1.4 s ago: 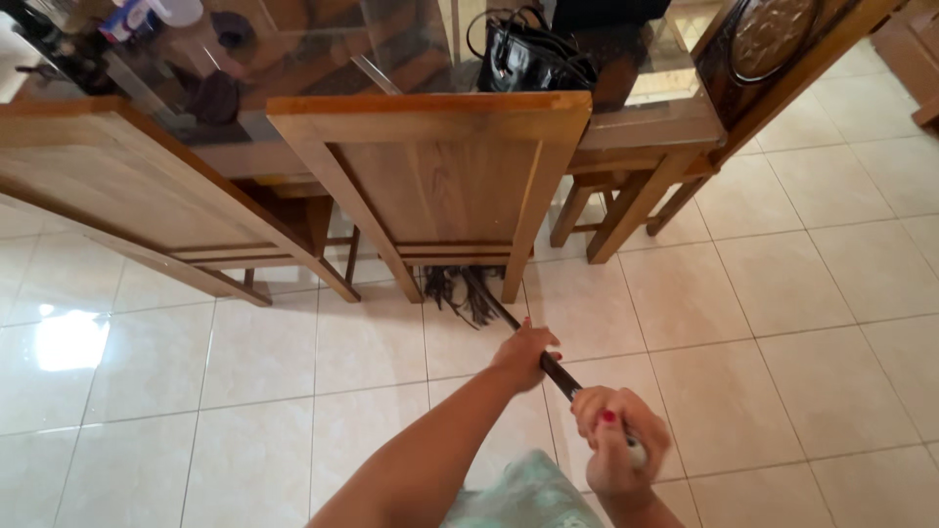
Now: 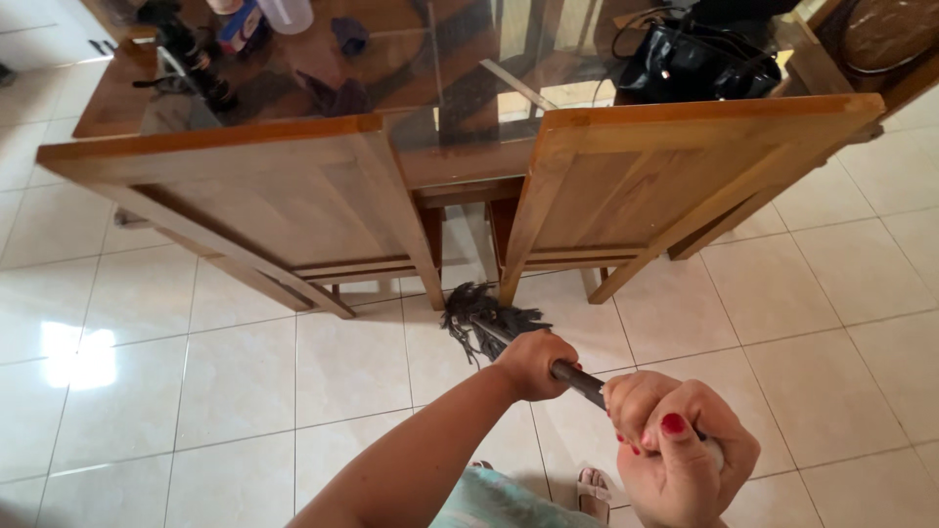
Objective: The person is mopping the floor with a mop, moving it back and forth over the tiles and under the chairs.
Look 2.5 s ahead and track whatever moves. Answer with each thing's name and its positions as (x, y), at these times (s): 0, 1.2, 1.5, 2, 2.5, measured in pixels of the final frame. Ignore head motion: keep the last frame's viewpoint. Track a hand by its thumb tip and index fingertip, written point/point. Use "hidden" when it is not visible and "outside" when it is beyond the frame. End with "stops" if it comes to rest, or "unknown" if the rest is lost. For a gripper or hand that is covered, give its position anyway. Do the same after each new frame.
dark string mop: (514, 346) (506, 295) (506, 278) (511, 282) (473, 383)
left hand: (573, 373)/(556, 376) (552, 352)/(548, 354) (540, 321)/(537, 320) (556, 322)/(535, 327) (518, 393)/(515, 400)
right hand: (668, 422)/(658, 450) (626, 369)/(624, 399) (582, 346)/(579, 367) (604, 344)/(603, 368) (597, 458)/(610, 470)

